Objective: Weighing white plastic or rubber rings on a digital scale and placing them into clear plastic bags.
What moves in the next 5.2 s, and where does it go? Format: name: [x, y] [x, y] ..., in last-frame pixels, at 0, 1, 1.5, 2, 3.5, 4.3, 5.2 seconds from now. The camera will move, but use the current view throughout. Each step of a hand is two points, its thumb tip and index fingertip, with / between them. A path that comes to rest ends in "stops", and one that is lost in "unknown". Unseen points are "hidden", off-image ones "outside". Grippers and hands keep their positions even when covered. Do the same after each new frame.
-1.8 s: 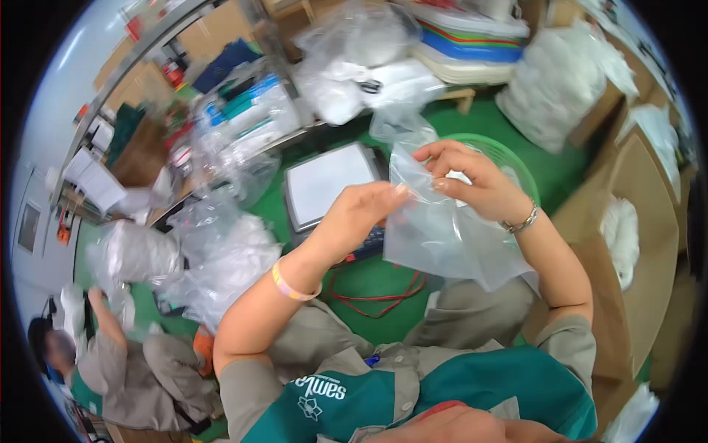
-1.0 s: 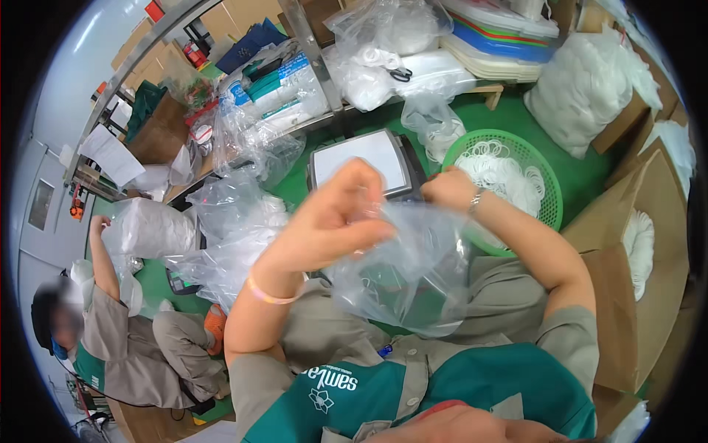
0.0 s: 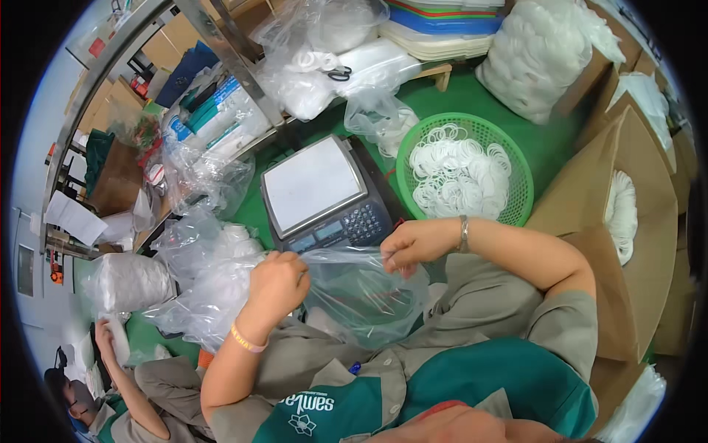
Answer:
clear plastic bag: [360, 293] [371, 244] [369, 221] [390, 220] [376, 229] [374, 249] [268, 178]
handful of white rings: hidden hidden [456, 162] [475, 169] [373, 225] hidden hidden
bunch of white rings: hidden hidden hidden hidden [483, 191] hidden [272, 123]
left hand: [306, 275]/[302, 273] [328, 225]/[334, 217] [318, 224]/[320, 198] [345, 228]/[350, 178] [333, 246]/[341, 198] [349, 229]/[340, 171] [231, 153]/[211, 129]
right hand: [390, 259]/[391, 265] [424, 177]/[435, 147] [451, 166]/[448, 152] [481, 172]/[479, 153] [488, 194]/[494, 180] [355, 221]/[351, 208] [275, 117]/[277, 110]

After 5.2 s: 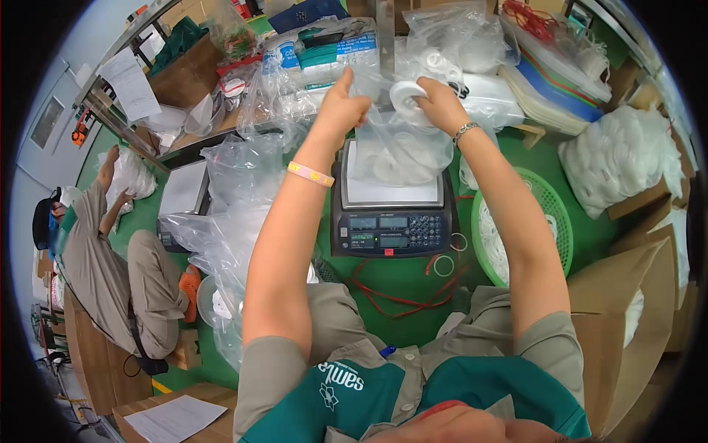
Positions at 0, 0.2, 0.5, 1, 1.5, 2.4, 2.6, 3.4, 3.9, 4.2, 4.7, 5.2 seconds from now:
bunch of white rings: [407, 100] [397, 86] [455, 74] [532, 181] [535, 218] [422, 90] [468, 87] [426, 110] [481, 123] hidden hidden hidden
white ring: [458, 241] [458, 241] [458, 241] [458, 241] [458, 241] [458, 241] [458, 241] [458, 241] [458, 241] [458, 241] [451, 258] [445, 272]
left hand: [368, 103]/[349, 70] [372, 100]/[356, 58] [381, 102]/[368, 51] [391, 105]/[342, 54] [389, 113]/[341, 57] [374, 117]/[364, 69] [387, 115]/[356, 61] [425, 154]/[389, 97] [351, 197]/[351, 160] [361, 224]/[366, 192] [356, 227]/[364, 194] [357, 220]/[363, 188]
right hand: [414, 96]/[418, 91] [403, 74]/[403, 71] [461, 57]/[455, 60] [535, 169]/[532, 168] [531, 211]/[533, 207] [427, 87]/[423, 84] [471, 84]/[462, 81] [430, 111]/[429, 102] [484, 136]/[484, 134] [457, 248]/[456, 243] [450, 262]/[450, 257] [452, 266]/[451, 261]

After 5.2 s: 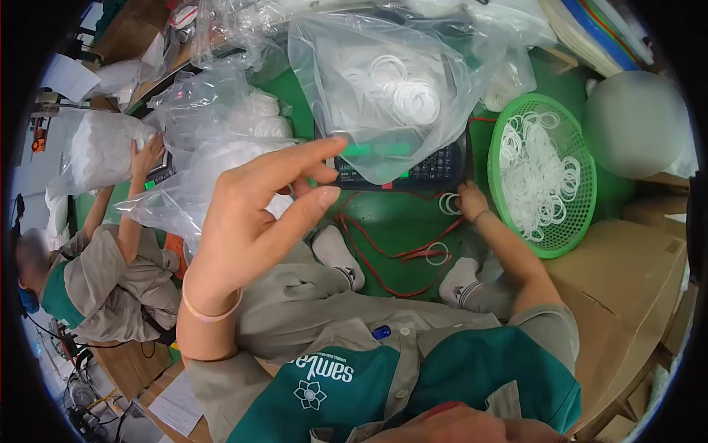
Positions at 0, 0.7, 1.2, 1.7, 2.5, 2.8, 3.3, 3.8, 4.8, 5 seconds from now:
clear plastic bag: [385, 94] [404, 64] [383, 75] stops
small bunch of white rings: hidden hidden hidden hidden [420, 27] [394, 31] [325, 210] [297, 241] [365, 269] [378, 284]
white ring: [449, 204] [443, 244] hidden hidden hidden hidden hidden hidden hidden hidden
white ring: [452, 204] [446, 245] hidden hidden hidden hidden hidden hidden hidden hidden
white ring: [437, 254] [437, 254] [437, 254] [437, 254] [437, 254] [437, 254] [437, 254] [432, 250] [421, 212] hidden
left hand: [327, 199]/[336, 142] [353, 7]/outside [341, 132]/[317, 48] [310, 171]/[274, 94] [352, 203]/[343, 109] [345, 208]/[327, 112] [292, 198]/[316, 166] [285, 203]/[301, 175] [381, 246]/[393, 196] [390, 266]/[412, 240]
right hand: [461, 195]/[459, 190] [444, 235]/[443, 230] [519, 188]/[522, 181] [537, 184]/[540, 175] [462, 24]/[445, 5] [417, 17]/[404, 9] [428, 201]/[429, 199] [438, 238]/[439, 234] [440, 219]/[444, 215] [425, 235]/[429, 230]

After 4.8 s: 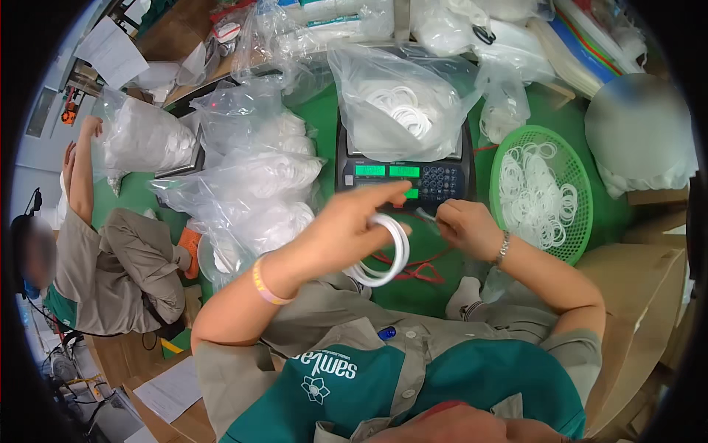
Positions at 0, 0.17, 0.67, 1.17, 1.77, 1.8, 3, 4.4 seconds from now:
clear plastic bag: [400, 105] [400, 105] [423, 113] [434, 114] [424, 106] [426, 107] [457, 133] hidden
small bunch of white rings: [378, 250] [388, 268] [391, 242] [387, 234] [396, 224] [398, 225] [288, 189] [154, 265]
left hand: [393, 230]/[405, 192] [400, 251]/[419, 231] [389, 224]/[409, 213] [380, 219]/[401, 207] [394, 210]/[412, 201] [395, 209]/[415, 200] [330, 120]/[335, 104] [138, 216]/[159, 191]
right hand: [443, 228]/[446, 224] [429, 225]/[433, 218] [426, 90]/[427, 86] [421, 100]/[421, 96] [426, 69]/[425, 65] [427, 73]/[425, 69] [564, 105]/[543, 97] [567, 196]/[563, 199]

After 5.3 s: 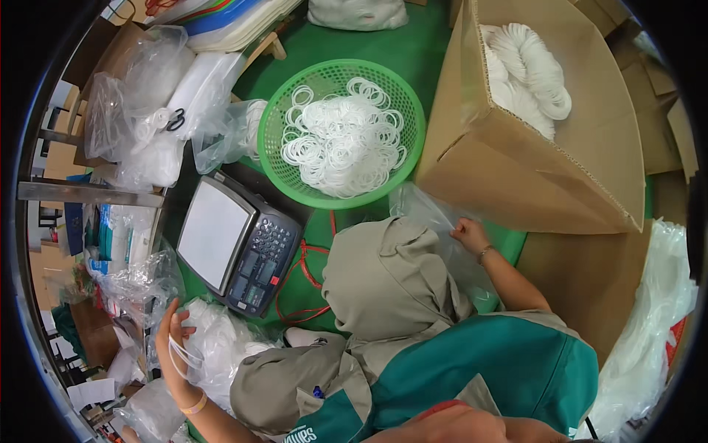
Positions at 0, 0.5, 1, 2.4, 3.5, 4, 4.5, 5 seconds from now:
clear plastic bag: [448, 238] [402, 173] [233, 199] [222, 289] [283, 302] [269, 302] [263, 272] [266, 284]
small bunch of white rings: [183, 357] [203, 324] [221, 302] [245, 261] [305, 297] [289, 312] [279, 265] [271, 278]
left hand: [174, 315]/[176, 303] [213, 276]/[225, 261] [227, 263]/[239, 260] [190, 287]/[219, 282] [273, 353]/[276, 334] [263, 339]/[264, 316] [256, 304]/[257, 292] [246, 319]/[249, 290]
right hand: [451, 234]/[456, 235] [464, 184]/[463, 183] [313, 102]/[305, 101] [223, 278]/[211, 271] [306, 298]/[304, 295] [368, 180]/[374, 152] [352, 195]/[349, 156] [382, 152]/[373, 139]

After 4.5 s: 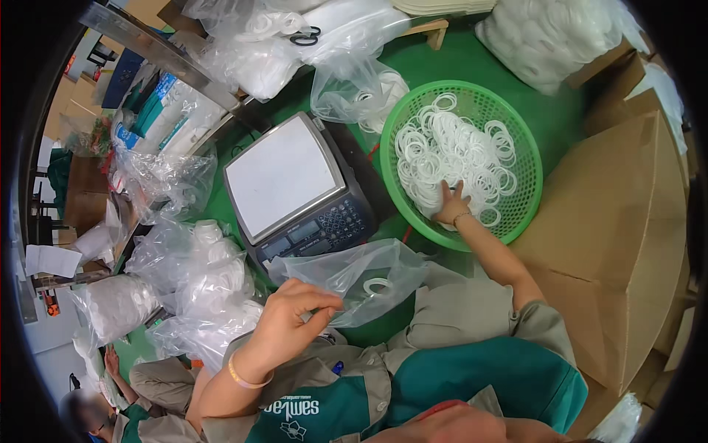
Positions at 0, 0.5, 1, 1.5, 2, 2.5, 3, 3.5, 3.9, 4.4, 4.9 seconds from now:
clear plastic bag: [354, 282] [347, 294] [362, 274] [331, 270] [365, 258] [363, 243] [360, 256] [357, 268] [340, 265] [206, 242] [213, 193]
small bunch of white rings: [377, 287] [356, 291] hidden hidden hidden hidden hidden hidden hidden hidden hidden
handful of white rings: hidden [468, 191] [491, 166] [342, 249] [354, 261] [350, 237] [345, 253] [343, 283] hidden hidden hidden
handful of white rings: hidden hidden hidden hidden hidden hidden [465, 143] [481, 140] [358, 262] [244, 248] [235, 210]
left hand: [328, 312]/[337, 301] [302, 317]/[323, 290] [328, 300]/[320, 231] [362, 309]/[354, 236] [324, 307]/[318, 234] [317, 297]/[314, 223] [312, 310]/[309, 237] [324, 302]/[309, 227] [317, 300]/[288, 216] [108, 294]/[70, 209] [144, 215]/[112, 172]
right hand: [430, 220]/[445, 182] [476, 198]/[474, 181] [497, 172]/[499, 146] [372, 269]/[350, 235] [464, 146]/[466, 142] [432, 135]/[461, 114] [464, 139]/[469, 121] [486, 149]/[495, 121] [364, 269]/[337, 258] [262, 160]/[236, 139] [242, 143]/[202, 104]

